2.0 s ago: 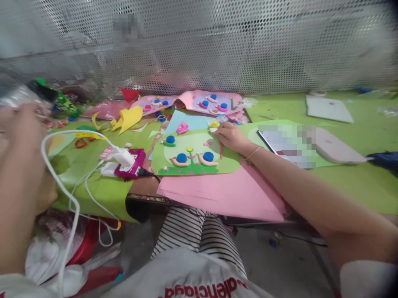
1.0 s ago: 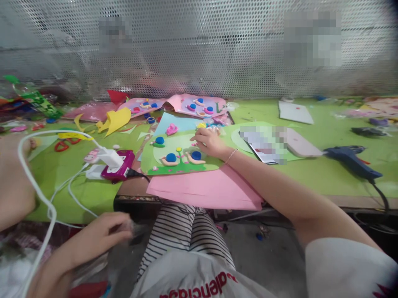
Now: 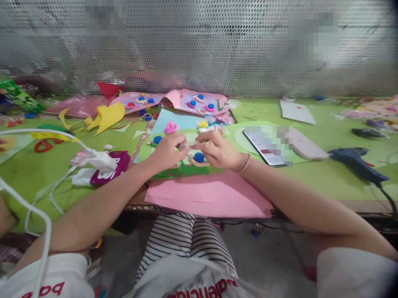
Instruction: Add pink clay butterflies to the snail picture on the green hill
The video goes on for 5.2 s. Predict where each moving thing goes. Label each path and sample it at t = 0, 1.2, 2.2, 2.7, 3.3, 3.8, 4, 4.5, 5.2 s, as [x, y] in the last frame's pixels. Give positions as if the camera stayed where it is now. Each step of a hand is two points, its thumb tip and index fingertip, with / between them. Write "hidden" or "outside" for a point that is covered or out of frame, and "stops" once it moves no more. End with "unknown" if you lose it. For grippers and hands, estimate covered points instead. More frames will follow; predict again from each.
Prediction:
clear plastic bag of black clay: [185, 147] [187, 146] [186, 147] [186, 146] [186, 145] [184, 141] [176, 133] stops
left hand: [187, 148]/[180, 151] [198, 155]/[192, 138] [195, 144]/[181, 147] [196, 141]/[189, 147] [193, 141]/[189, 146] [187, 134]/[184, 139] [178, 124]/[176, 132] stops
right hand: [204, 149]/[192, 148] [198, 143]/[194, 146] [191, 150]/[187, 148] [196, 144]/[196, 148] [195, 146]/[196, 148] [202, 133]/[203, 136] [211, 124]/[209, 128] [208, 127]/[209, 131] [209, 128]/[209, 128]

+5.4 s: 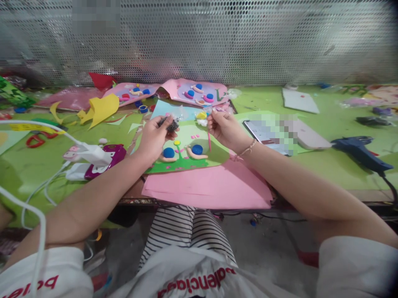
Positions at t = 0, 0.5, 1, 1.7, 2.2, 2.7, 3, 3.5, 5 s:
clear plastic bag of black clay: [173, 123] [173, 124] [173, 124] [173, 125] [173, 125] [174, 126] [175, 126] [202, 151] [220, 200]
left hand: [175, 112]/[172, 124] [174, 114]/[172, 124] [174, 113]/[172, 124] [174, 113]/[172, 125] [175, 113]/[173, 125] [176, 115]/[174, 126] [177, 116]/[175, 126] [200, 149]/[197, 154] [205, 190]/[205, 195]
right hand: [211, 109]/[211, 120] [208, 117]/[209, 122] [212, 105]/[215, 124] [212, 114]/[215, 119] [212, 107]/[221, 126] [202, 119]/[207, 123] [206, 111]/[208, 124] [204, 114]/[211, 129] [196, 124]/[198, 131]

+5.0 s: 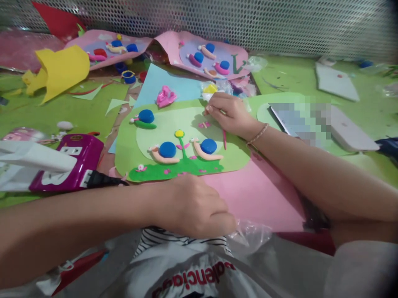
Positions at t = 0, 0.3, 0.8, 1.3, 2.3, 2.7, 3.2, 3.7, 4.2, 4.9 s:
right hand: [208, 107]/[208, 117] [214, 109]/[205, 116] [216, 124]/[201, 118] [213, 129]/[200, 119] [208, 132]/[196, 117] [222, 116]/[199, 114] [226, 110]/[197, 107] [223, 116]/[194, 110] stops

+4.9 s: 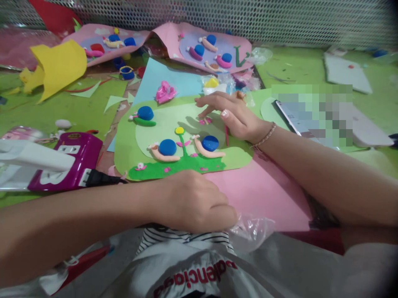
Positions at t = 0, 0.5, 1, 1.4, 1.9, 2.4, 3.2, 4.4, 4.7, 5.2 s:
clear plastic bag of black clay: [251, 231] [251, 230] [250, 230] [250, 229] [250, 230] [250, 230] [212, 148] [224, 161] [218, 154] [218, 153]
left hand: [226, 209]/[218, 215] [225, 209]/[217, 214] [225, 210]/[218, 214] [225, 211]/[218, 215] [226, 212]/[217, 214] [225, 210]/[218, 214] [214, 142]/[209, 142] [228, 160]/[228, 153] [221, 152]/[218, 146] [220, 151]/[217, 147]
right hand: [226, 114]/[197, 103] [226, 113]/[198, 102] [225, 113]/[197, 103] [224, 116]/[196, 104] [222, 119]/[195, 107] [224, 114]/[197, 103] [278, 108]/[259, 128] [236, 157]/[234, 162] [246, 123]/[243, 126] [252, 104]/[242, 109]

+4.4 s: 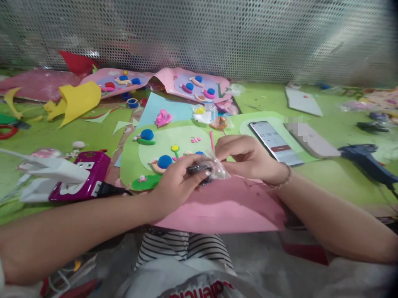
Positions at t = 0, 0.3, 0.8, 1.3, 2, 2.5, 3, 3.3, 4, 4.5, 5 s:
clear plastic bag of black clay: [207, 170] [204, 165] [204, 165] [201, 160] [201, 162] [202, 160] [208, 183] [210, 208] [208, 179] [206, 183] [203, 189]
left hand: [210, 169]/[211, 164] [205, 163]/[205, 159] [205, 163]/[204, 160] [204, 159]/[202, 158] [209, 156]/[202, 167] [208, 155]/[202, 164] [216, 181]/[203, 191] [210, 199]/[197, 204] [213, 178]/[201, 191] [200, 179]/[195, 189] [203, 184]/[194, 197]
right hand: [214, 167]/[214, 170] [219, 143]/[219, 145] [223, 131]/[219, 133] [210, 155]/[209, 159] [202, 165]/[204, 163] [205, 156]/[207, 161] [217, 178]/[213, 181] [214, 201]/[214, 204] [219, 178]/[211, 181] [210, 177]/[213, 188] [205, 181]/[207, 193]

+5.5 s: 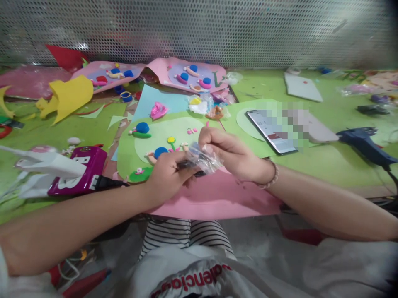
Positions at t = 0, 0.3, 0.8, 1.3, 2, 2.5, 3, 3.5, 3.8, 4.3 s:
clear plastic bag of black clay: [200, 160] [199, 155] [194, 158] [200, 167] [198, 156] [201, 170] [201, 170] [201, 166] stops
tiny piece of black clay: hidden hidden hidden [208, 144] hidden hidden hidden [211, 123] [215, 123] hidden
left hand: [202, 164]/[192, 175] [202, 157]/[194, 168] [198, 159]/[193, 171] [202, 169]/[193, 178] [200, 158]/[192, 168] [200, 172]/[194, 182] [202, 173]/[194, 183] [203, 168]/[194, 182] stops
right hand: [204, 144]/[206, 155] [208, 130]/[212, 143] [196, 148]/[199, 160] [207, 131]/[212, 145] [202, 142]/[206, 144] [203, 162]/[207, 173] [203, 161]/[210, 171] [211, 120]/[212, 127] [213, 114]/[218, 126] [214, 123]/[222, 125]

